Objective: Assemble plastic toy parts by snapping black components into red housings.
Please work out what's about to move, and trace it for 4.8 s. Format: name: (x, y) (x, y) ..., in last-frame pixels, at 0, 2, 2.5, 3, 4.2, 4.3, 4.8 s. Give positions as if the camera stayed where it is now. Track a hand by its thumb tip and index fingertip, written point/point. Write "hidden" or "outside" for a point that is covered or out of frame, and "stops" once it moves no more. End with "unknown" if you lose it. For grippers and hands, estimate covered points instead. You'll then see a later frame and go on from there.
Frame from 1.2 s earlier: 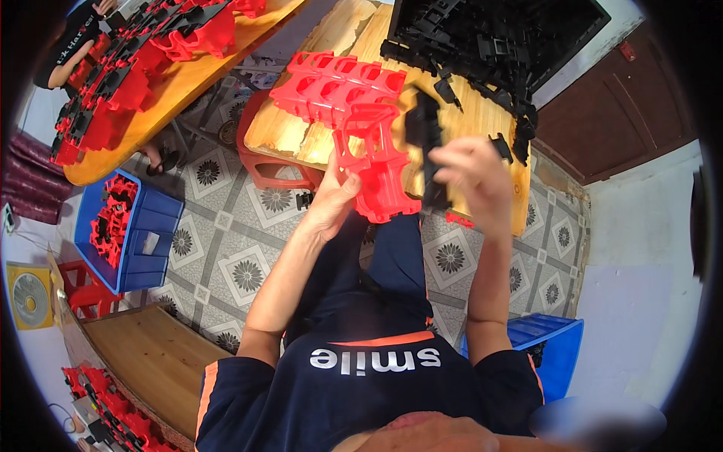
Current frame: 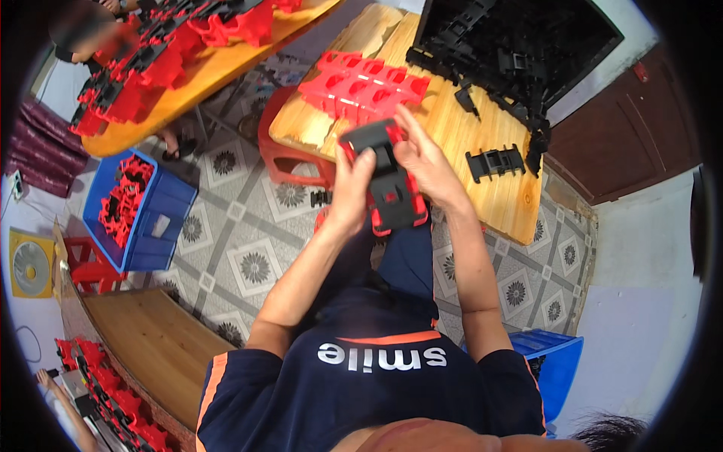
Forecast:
red plastic housing: (382, 179) (83, 315) hidden hidden hidden hidden hidden
black plastic chassis plate: (384, 176) (74, 313) hidden hidden hidden hidden hidden
red plastic housing: (399, 95) (399, 95) (399, 95) (399, 95) (365, 175) (360, 176) (354, 195)
black plastic chassis plate: (467, 102) (467, 102) (467, 102) (467, 102) (433, 113) (427, 114) (442, 139)
left hand: (370, 151)/(357, 131) (76, 319)/(80, 333) (56, 260)/(47, 271) (377, 127)/(370, 101) (328, 172)/(355, 165) (319, 172)/(354, 166) (335, 192)/(318, 170)
right hand: (399, 140)/(397, 111) (326, 216)/(323, 204) (333, 227)/(331, 210) (452, 147)/(472, 130) (439, 125)/(448, 120) (444, 104)/(449, 94) (433, 137)/(434, 126)

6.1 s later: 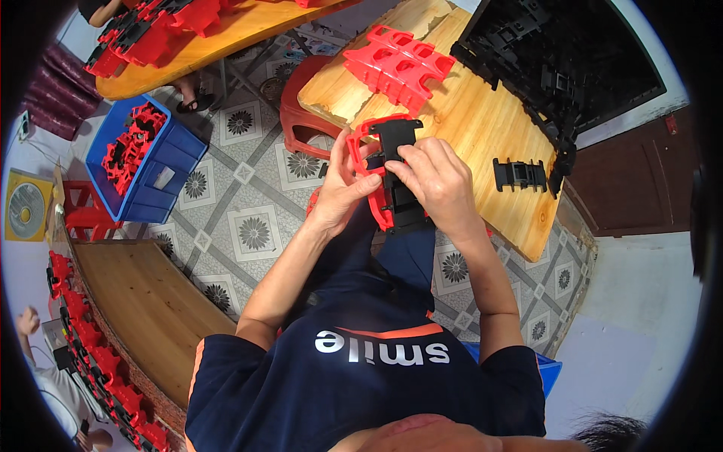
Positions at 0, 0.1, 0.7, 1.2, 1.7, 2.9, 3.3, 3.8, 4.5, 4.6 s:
red plastic housing: (375, 173) (374, 174) (371, 165) (364, 164) (359, 167) (276, 152) (220, 152) (169, 154) (69, 297) hidden
black plastic chassis plate: (400, 169) (399, 171) (398, 163) (383, 145) (378, 156) (273, 150) (219, 150) (170, 149) (62, 301) hidden
left hand: (378, 177)/(347, 128) (379, 178)/(349, 128) (366, 163)/(351, 124) (360, 165)/(321, 121) (365, 169)/(336, 122) (230, 151)/(214, 135) (254, 200)/(180, 171) (189, 190)/(134, 170) (62, 285)/(78, 304) (64, 288)/(75, 304)
right hand: (394, 166)/(407, 152) (393, 166)/(405, 152) (404, 155)/(405, 134) (394, 164)/(414, 157) (379, 180)/(402, 184) (297, 179)/(287, 127) (258, 179)/(248, 138) (207, 170)/(202, 152) (336, 218)/(331, 206) (332, 226)/(326, 213)

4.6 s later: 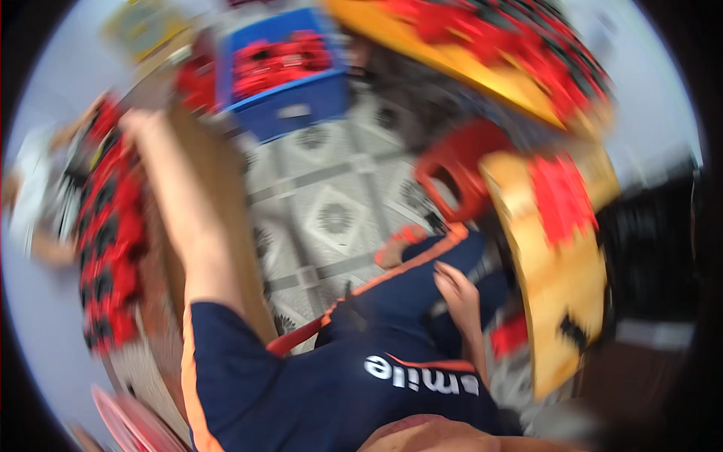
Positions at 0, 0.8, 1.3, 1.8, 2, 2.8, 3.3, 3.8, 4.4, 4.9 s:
red plastic housing: (568, 220) (586, 254) (544, 286) (520, 263) (523, 263) (530, 272) (531, 294) (518, 252) (168, 68) (159, 83)
black plastic chassis plate: (574, 332) (574, 332) (571, 323) (570, 288) (566, 290) (547, 283) (528, 291) (526, 247) (161, 61) hidden
left hand: (130, 130)/(128, 154) (563, 208)/(572, 187) (542, 273)/(540, 253) (513, 235)/(518, 232) (514, 236)/(519, 230) (528, 259)/(531, 241) (530, 273)/(523, 232) (528, 259)/(506, 187) (176, 56)/(146, 86) (154, 75)/(150, 99)
right hand: (440, 280)/(439, 266) (556, 263)/(560, 262) (565, 314)/(578, 315) (581, 303)/(582, 298) (574, 289)/(574, 278) (531, 299)/(547, 299) (550, 279)/(564, 275) (515, 274)/(530, 245) (436, 244)/(435, 218) (447, 282)/(451, 264)

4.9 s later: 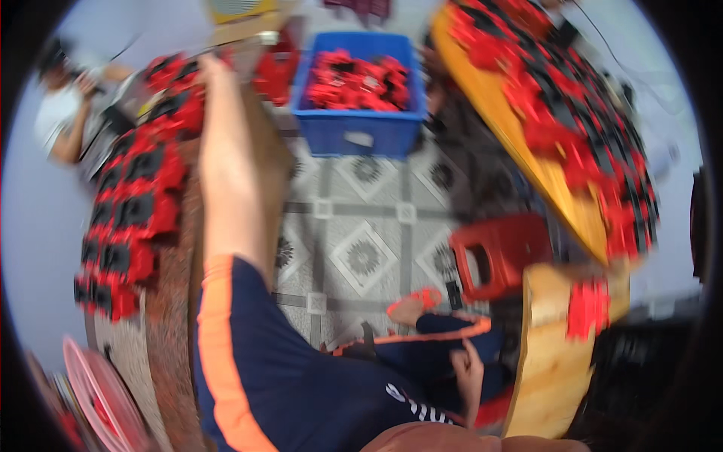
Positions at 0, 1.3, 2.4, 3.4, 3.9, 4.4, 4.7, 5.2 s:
red plastic housing: (586, 320) (553, 363) (514, 359) (520, 364) (525, 371) (545, 332) (461, 232) (55, 332)
black plastic chassis plate: (598, 329) (598, 329) (557, 381) (531, 373) (530, 374) (548, 332) (462, 225) (48, 336)
left hand: (217, 52)/(206, 76) (562, 361)/(563, 324) (527, 335)/(529, 327) (536, 356)/(538, 319) (544, 354)/(550, 329) (526, 376)/(540, 287) (482, 285)/(408, 183) (44, 323)/(42, 330)
right hand: (454, 356)/(463, 339) (565, 374)/(568, 368) (564, 379)/(568, 369) (522, 385)/(537, 383) (560, 357)/(557, 339) (525, 356)/(542, 324) (490, 361)/(515, 287) (437, 303)/(435, 282)

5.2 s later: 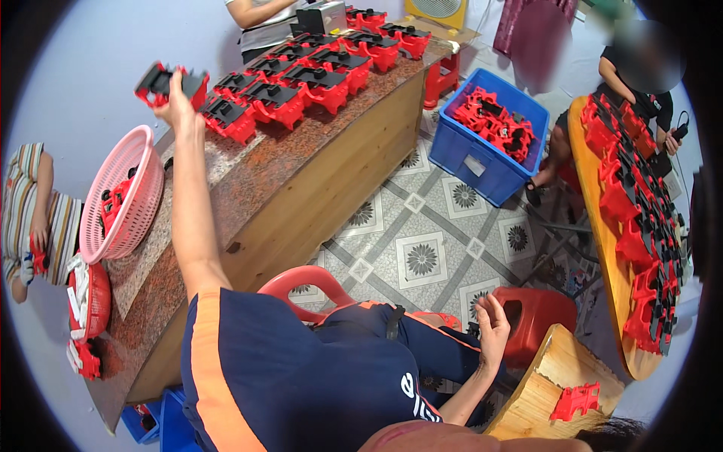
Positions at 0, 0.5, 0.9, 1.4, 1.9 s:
red plastic housing: (172, 90) (210, 124) hidden hidden hidden
black plastic chassis plate: (172, 80) (208, 108) hidden hidden hidden
red plastic housing: (576, 402) (576, 402) (576, 402) (549, 403) (528, 409)
left hand: (179, 70)/(166, 75) (227, 110)/(228, 109) (443, 96)/(440, 59) (557, 410)/(573, 374) (540, 401)/(544, 393)
right hand: (481, 308)/(488, 294) (486, 333)/(493, 321) (549, 391)/(562, 400) outside outside

